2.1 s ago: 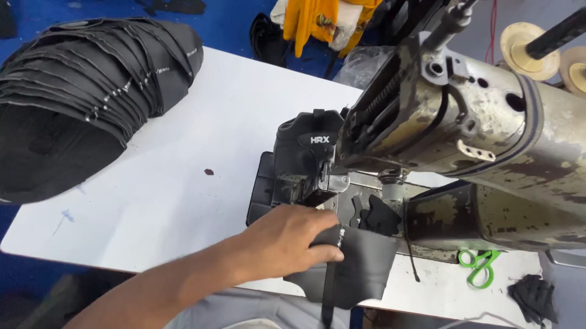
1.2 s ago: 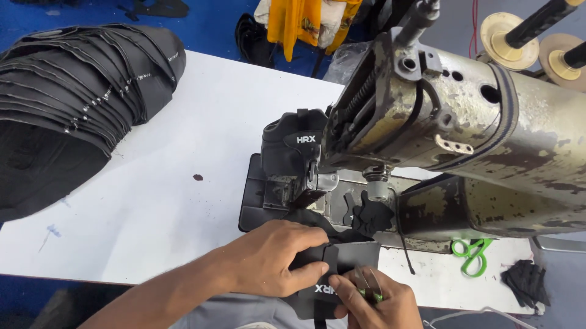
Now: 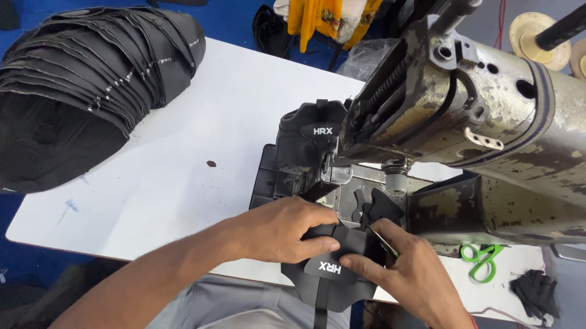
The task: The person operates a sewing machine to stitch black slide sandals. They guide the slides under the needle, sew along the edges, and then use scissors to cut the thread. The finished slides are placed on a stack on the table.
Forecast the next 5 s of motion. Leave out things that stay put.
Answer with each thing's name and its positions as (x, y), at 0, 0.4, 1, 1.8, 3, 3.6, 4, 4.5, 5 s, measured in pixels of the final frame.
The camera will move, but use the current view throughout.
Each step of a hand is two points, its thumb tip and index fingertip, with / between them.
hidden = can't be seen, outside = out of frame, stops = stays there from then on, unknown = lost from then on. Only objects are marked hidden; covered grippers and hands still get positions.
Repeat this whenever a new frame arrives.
black shoe upper: (331, 267) (330, 266) (329, 252) (322, 199) (321, 192) (319, 193) (319, 194) (314, 191) (325, 183)
black HRX logo patch: (330, 266) (328, 266) (325, 254) (319, 194) (315, 177) (314, 173) (313, 174) (316, 158) (310, 155)
green-handled thread snips: (385, 243) (385, 242) (381, 232) hidden hidden (370, 187) (367, 186) (362, 184) (368, 191)
left hand: (334, 248)/(314, 240) (332, 248)/(319, 241) (326, 229)/(319, 226) (318, 173)/(311, 180) (298, 155)/(291, 136) (315, 177)/(309, 150) (314, 180)/(307, 153) (314, 170)/(317, 139) (313, 165)/(298, 145)
right hand: (340, 259)/(372, 241) (339, 258)/(365, 240) (338, 246)/(363, 224) (333, 193)/(346, 173) (350, 190)/(333, 173) (341, 190)/(352, 177) (339, 189)/(355, 174) (344, 175)/(359, 168) (362, 168)/(353, 154)

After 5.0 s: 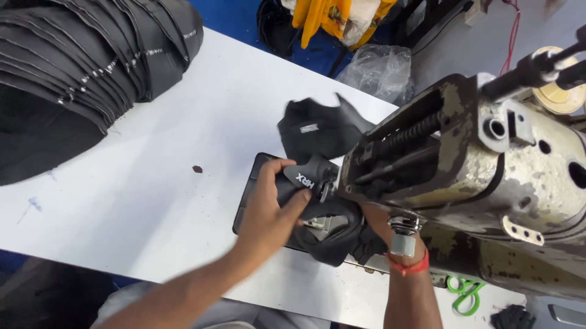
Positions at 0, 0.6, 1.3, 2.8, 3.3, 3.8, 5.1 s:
black shoe upper: (320, 128) (320, 128) (320, 128) (247, 119) (236, 133) (260, 62) hidden
black shoe upper: (319, 210) (312, 206) (314, 208) (289, 225) (289, 225) (289, 225) (305, 235)
black HRX logo patch: (306, 179) (310, 185) (311, 184) (301, 208) (301, 208) (301, 208) (309, 204)
green-handled thread snips: (363, 223) (368, 230) (373, 221) (338, 259) (323, 251) (309, 244) (360, 224)
left hand: (308, 193)/(294, 166) (312, 208)/(301, 179) (315, 210)/(304, 182) (236, 171)/(228, 163) (225, 195)/(231, 186) (230, 156)/(211, 104) (302, 202)/(303, 201)
right hand: (359, 196)/(352, 180) (350, 227)/(344, 206) (368, 225)/(350, 202) (305, 251)/(335, 234) (271, 194)/(301, 199) (294, 230)/(319, 217) (331, 219)/(343, 216)

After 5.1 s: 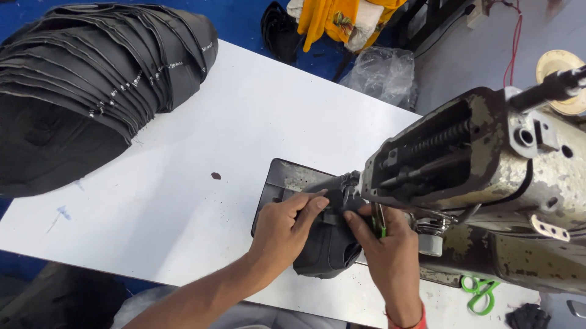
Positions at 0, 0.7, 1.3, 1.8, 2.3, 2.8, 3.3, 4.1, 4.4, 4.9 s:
black shoe upper: (328, 233) (330, 231) (332, 234) (333, 231) (330, 233) (326, 227) (328, 223) (327, 218) (328, 211) (326, 203)
green-handled thread snips: (380, 222) (383, 221) (391, 228) (392, 246) (388, 227) (384, 220) (386, 220) (382, 220) (384, 216) (387, 220)
left hand: (324, 202)/(323, 200) (334, 211)/(328, 194) (334, 216)/(325, 201) (331, 215)/(323, 200) (331, 215)/(322, 201) (309, 194)/(317, 192) (333, 202)/(335, 197) (332, 200)/(331, 194) (332, 198)/(329, 182) (335, 200)/(324, 175)
right hand: (351, 217)/(362, 214) (358, 215)/(362, 211) (363, 219)/(361, 217) (397, 209)/(380, 209) (356, 216)/(363, 213) (349, 211)/(357, 206) (354, 211)/(367, 213) (351, 210)/(360, 209) (350, 210)/(353, 207) (358, 207)/(365, 211)

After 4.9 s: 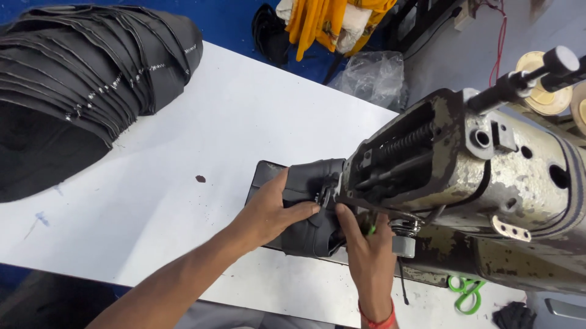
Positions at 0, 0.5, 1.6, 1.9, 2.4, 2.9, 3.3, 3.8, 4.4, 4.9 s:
black shoe upper: (309, 208) (312, 209) (311, 185) (313, 186) (315, 184) (313, 185) (299, 201) (307, 207) (313, 211) (317, 203)
black HRX logo patch: (317, 205) (317, 201) (320, 173) (323, 174) (326, 171) (325, 172) (308, 197) (311, 201) (315, 206) (315, 205)
green-handled thread snips: (371, 226) (332, 278) (338, 250) (331, 252) (330, 247) (333, 249) (342, 264) (339, 252) (344, 244) (348, 237)
left hand: (318, 206)/(309, 180) (315, 217)/(308, 177) (315, 197)/(313, 152) (315, 197)/(309, 148) (319, 193)/(315, 143) (318, 155)/(306, 174) (313, 270)/(305, 265) (313, 205)/(321, 176) (312, 223)/(315, 184) (314, 220)/(317, 184)
right hand: (342, 213)/(350, 216) (315, 264)/(328, 235) (328, 235)/(335, 207) (324, 237)/(334, 208) (325, 236)/(335, 204) (326, 236)/(335, 206) (337, 249)/(339, 218) (345, 242)/(336, 213) (349, 230)/(344, 210) (351, 219)/(345, 202)

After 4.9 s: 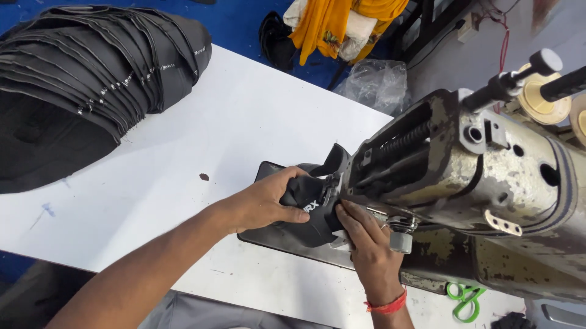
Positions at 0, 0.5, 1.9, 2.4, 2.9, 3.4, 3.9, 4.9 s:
black shoe upper: (313, 206) (317, 200) (318, 159) stops
black shoe upper: hidden hidden hidden (47, 147) (124, 174) (233, 212) (304, 321) (332, 318)
black HRX logo patch: (311, 207) (322, 190) (333, 160) stops
black HRX logo patch: hidden hidden (365, 244) (368, 252) (369, 264) (368, 295) (360, 303) outside
green-handled thread snips: (342, 239) (344, 241) (376, 245) (389, 250) (405, 275) (400, 310) outside outside
left hand: (310, 220)/(313, 187) (316, 198)/(327, 169) (285, 123)/(283, 96) (5, 170)/(9, 188) unknown
right hand: (346, 221)/(339, 204) (353, 216)/(347, 201) (365, 243)/(375, 240) (384, 246)/(393, 233) (384, 264)/(388, 252) (377, 296)/(380, 292) outside (343, 321)/(366, 314)

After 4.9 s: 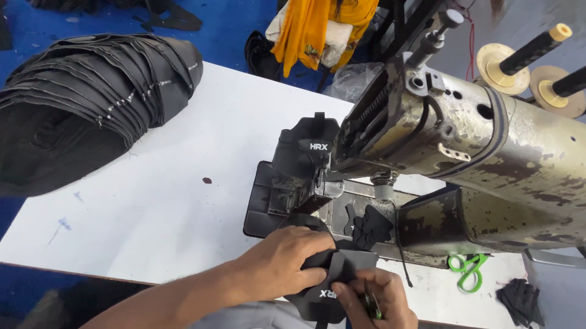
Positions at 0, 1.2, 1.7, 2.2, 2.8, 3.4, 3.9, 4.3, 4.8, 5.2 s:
black shoe upper: (328, 279) (319, 282) (317, 281) (317, 278) (312, 269) (309, 213) (310, 205) (311, 202) (311, 198) (301, 198)
black HRX logo patch: (330, 291) (318, 281) (316, 280) (316, 277) (310, 269) (307, 212) (308, 203) (309, 199) (309, 194) (302, 183)
green-handled thread snips: (372, 303) (368, 262) (365, 258) (366, 257) (367, 251) (353, 190) (357, 187) (355, 188) (352, 189) (349, 190)
left hand: (323, 276)/(329, 255) (323, 261)/(316, 251) (319, 261)/(309, 253) (319, 258)/(312, 245) (312, 246)/(311, 235) (306, 190)/(302, 192) (307, 182)/(307, 185) (307, 181)/(308, 181) (301, 186)/(306, 172) (295, 173)/(307, 165)
right hand: (341, 285)/(361, 276) (331, 276)/(349, 244) (324, 273)/(352, 251) (324, 273)/(351, 250) (325, 266)/(342, 246) (321, 206)/(340, 181) (321, 201)/(335, 183) (320, 197)/(331, 178) (325, 190)/(331, 180) (319, 192)/(331, 186)

